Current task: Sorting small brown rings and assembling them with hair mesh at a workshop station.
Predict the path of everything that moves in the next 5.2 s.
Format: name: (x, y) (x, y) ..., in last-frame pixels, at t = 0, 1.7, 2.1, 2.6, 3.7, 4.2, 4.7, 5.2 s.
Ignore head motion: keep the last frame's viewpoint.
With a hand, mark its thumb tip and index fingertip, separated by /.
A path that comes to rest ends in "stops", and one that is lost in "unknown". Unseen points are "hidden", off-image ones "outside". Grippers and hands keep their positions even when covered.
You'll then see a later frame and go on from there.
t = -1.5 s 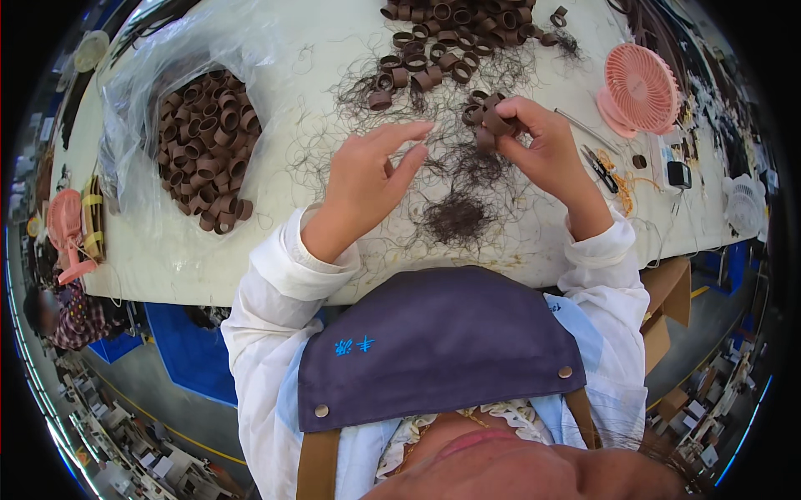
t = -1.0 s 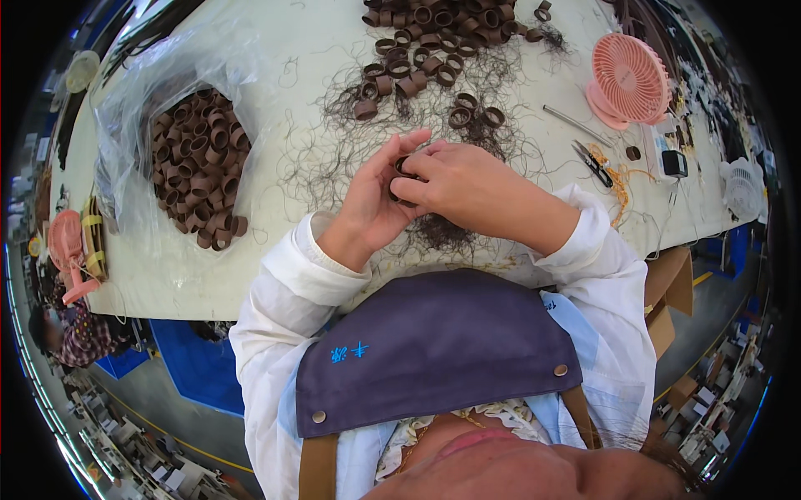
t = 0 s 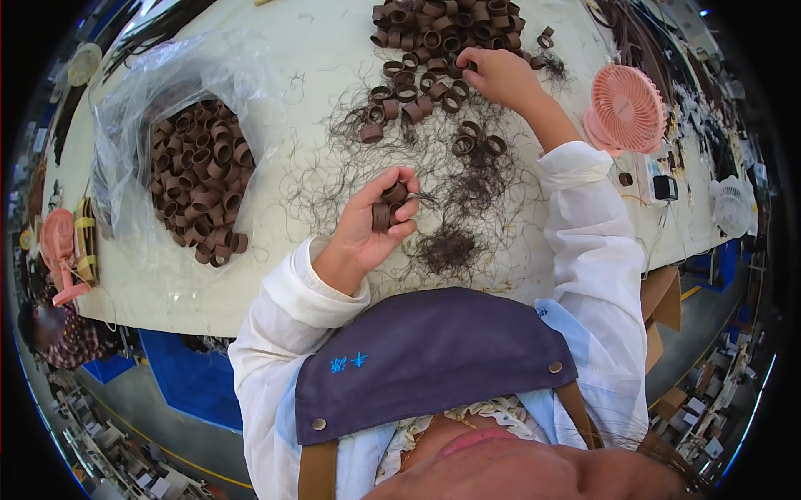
small brown ring: (546, 37) (546, 37) (541, 25) (535, 26) hidden hidden hidden outside
right hand: (468, 71)/(465, 62) (539, 59)/(531, 49) (540, 28)/(540, 22) (536, 32)/(534, 26) (530, 45)/(534, 42) (538, 43)/(537, 41) (521, 33)/(529, 33) (521, 13)/(527, 4)

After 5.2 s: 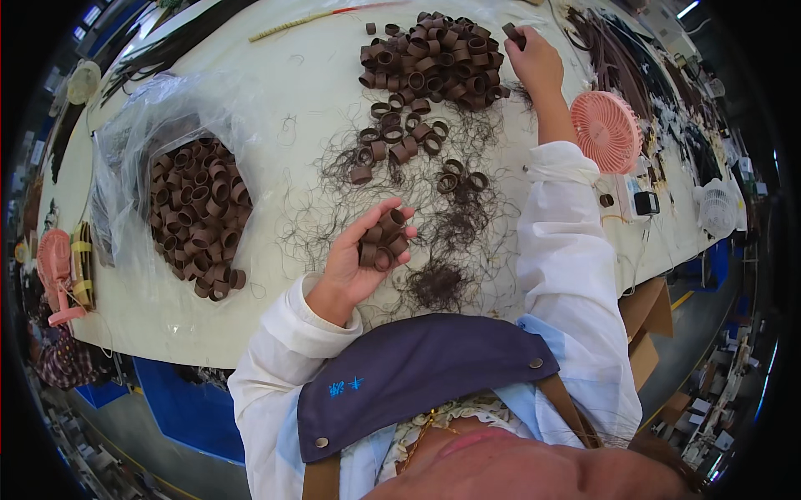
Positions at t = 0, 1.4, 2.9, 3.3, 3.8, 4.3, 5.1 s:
handful of brown rings: (383, 240) (378, 239) (387, 242) (386, 240) (383, 237) (362, 235) hidden
small bunch of brown rings: hidden hidden (431, 87) (425, 82) (411, 82) (376, 150) (283, 117)
right hand: (504, 47)/(510, 37) (371, 31)/(358, 21) (421, 99)/(428, 88) (419, 101)/(421, 85) (415, 97)/(420, 87) (378, 167)/(369, 161) (271, 140)/(289, 136)

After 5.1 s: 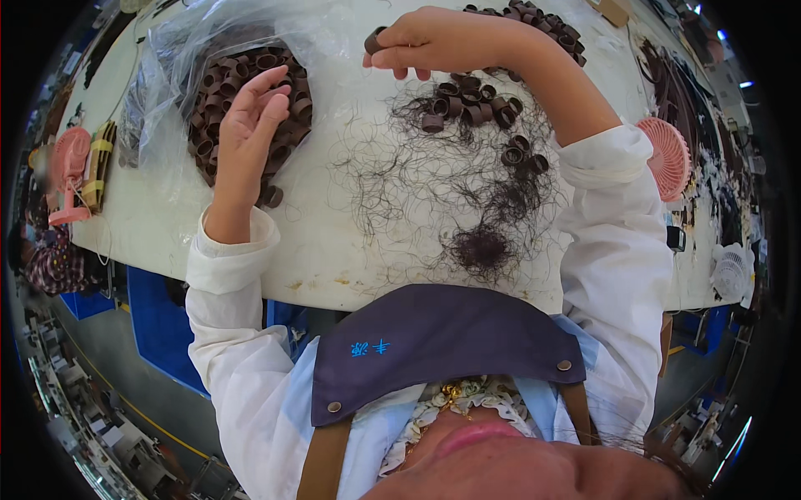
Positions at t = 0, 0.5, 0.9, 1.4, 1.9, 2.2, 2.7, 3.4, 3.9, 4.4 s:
small brown ring: (432, 122) (432, 122) (440, 120) (450, 118) (461, 115) (466, 124) hidden hidden hidden hidden
handful of brown rings: hidden hidden hidden (514, 103) (546, 107) (525, 109) (553, 99) (471, 162) (453, 160) (440, 179)
left hand: (281, 95)/(279, 67) (280, 81)/(285, 57) (430, 117)/(443, 105) (461, 126)/(475, 117) (456, 115)/(473, 110) (470, 124)/(480, 127) (457, 151)/(467, 141) (460, 124)/(487, 148) (454, 123)/(473, 136) (465, 146)/(466, 152)
right hand: (361, 58)/(373, 62) (491, 87)/(486, 82) (505, 127)/(511, 123) (512, 111)/(516, 96) (538, 122)/(532, 111) (516, 130)/(505, 117) (540, 111)/(534, 99) (490, 181)/(496, 169) (521, 158)/(511, 146) (560, 169)/(555, 160)

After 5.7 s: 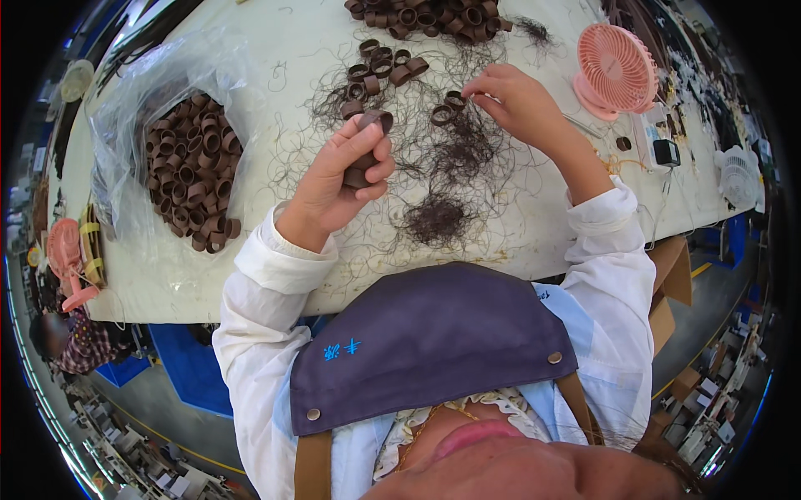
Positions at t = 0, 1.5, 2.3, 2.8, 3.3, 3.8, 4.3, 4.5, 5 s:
handful of brown rings: (360, 165) (374, 137) (354, 158) (342, 148) (337, 161) (350, 160) (375, 150) (372, 161) (351, 156)
small brown ring: (456, 100) (417, 121) (353, 131) hidden hidden hidden hidden hidden hidden
small bunch of brown rings: (408, 71) (408, 71) (408, 71) (408, 71) (411, 73) (402, 76) (388, 141) hidden hidden
left hand: (372, 128)/(382, 127) (408, 130)/(405, 119) (373, 127)/(384, 137) (352, 118)/(360, 125) (332, 135)/(350, 134) (349, 134)/(363, 136) (360, 115)/(383, 118) (359, 123)/(381, 127) (340, 128)/(355, 124)
right hand: (478, 100)/(471, 93) (445, 159)/(440, 167) (458, 129)/(446, 120) (464, 155)/(461, 151) (430, 70)/(418, 62) (405, 78)/(398, 67) (408, 130)/(383, 120) (401, 150)/(376, 136) (411, 58)/(420, 47)

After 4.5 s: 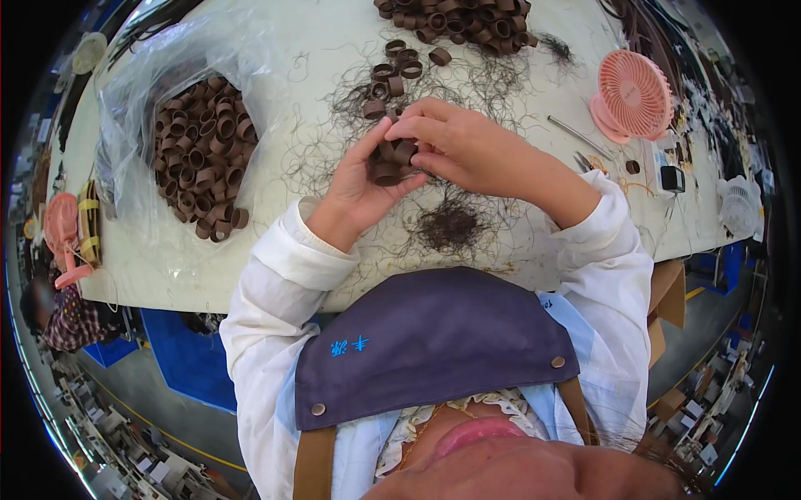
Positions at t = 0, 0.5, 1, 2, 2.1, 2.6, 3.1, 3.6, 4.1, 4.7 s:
handful of brown rings: (390, 160) (371, 153) (364, 158) (376, 169) (375, 166) (358, 171) (352, 168) (344, 167) (309, 189) (178, 119)
small brown ring: (439, 56) (442, 52) (431, 62) (382, 136) hidden hidden hidden hidden hidden hidden
small bunch of brown rings: hidden hidden hidden hidden hidden (401, 73) (374, 66) (374, 96) (360, 107) hidden
left hand: (382, 120)/(403, 127) (363, 124)/(378, 122) (360, 129)/(376, 129) (372, 147)/(397, 141) (366, 145)/(394, 139) (346, 152)/(373, 144) (338, 148)/(367, 139) (328, 147)/(356, 138) (280, 169)/(313, 157) (185, 125)/(183, 113)
right hand: (423, 153)/(401, 136) (435, 60)/(445, 51) (434, 73)/(435, 62) (406, 150)/(397, 141) (410, 92)/(397, 86) (408, 85)/(405, 75) (374, 86)/(377, 73) (376, 113)/(382, 105) (357, 123)/(358, 118) (307, 47)/(306, 40)

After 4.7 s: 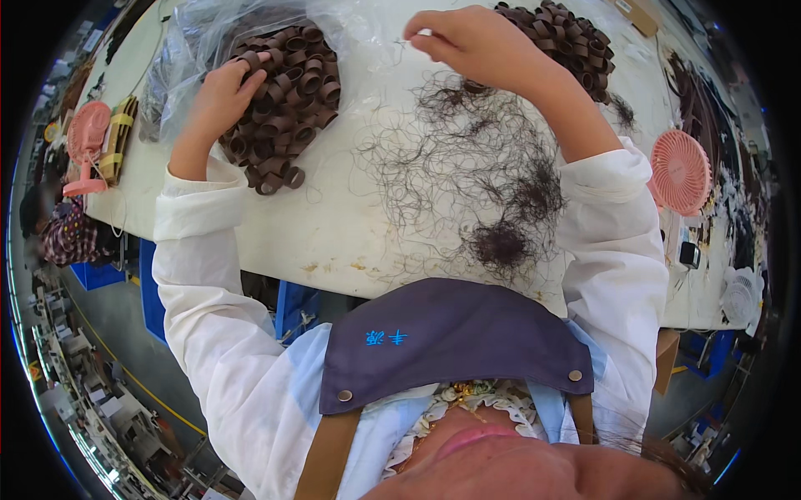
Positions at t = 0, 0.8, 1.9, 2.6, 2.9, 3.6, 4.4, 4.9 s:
small bunch of brown rings: hidden (499, 109) (497, 71) (508, 98) (537, 99) (455, 171) hidden hidden
left hand: (258, 72)/(257, 61) (442, 142)/(454, 112) (461, 87)/(462, 83) (486, 99)/(486, 111) (464, 136)/(468, 126) (453, 122)/(473, 146) (300, 56)/(299, 43) (292, 38)/(292, 22)
right hand: (417, 39)/(413, 31) (508, 111)/(508, 118) (501, 76)/(500, 73) (510, 115)/(501, 99) (532, 108)/(527, 95) (501, 155)/(501, 136) (559, 117)/(549, 106) (526, 120)/(520, 100)

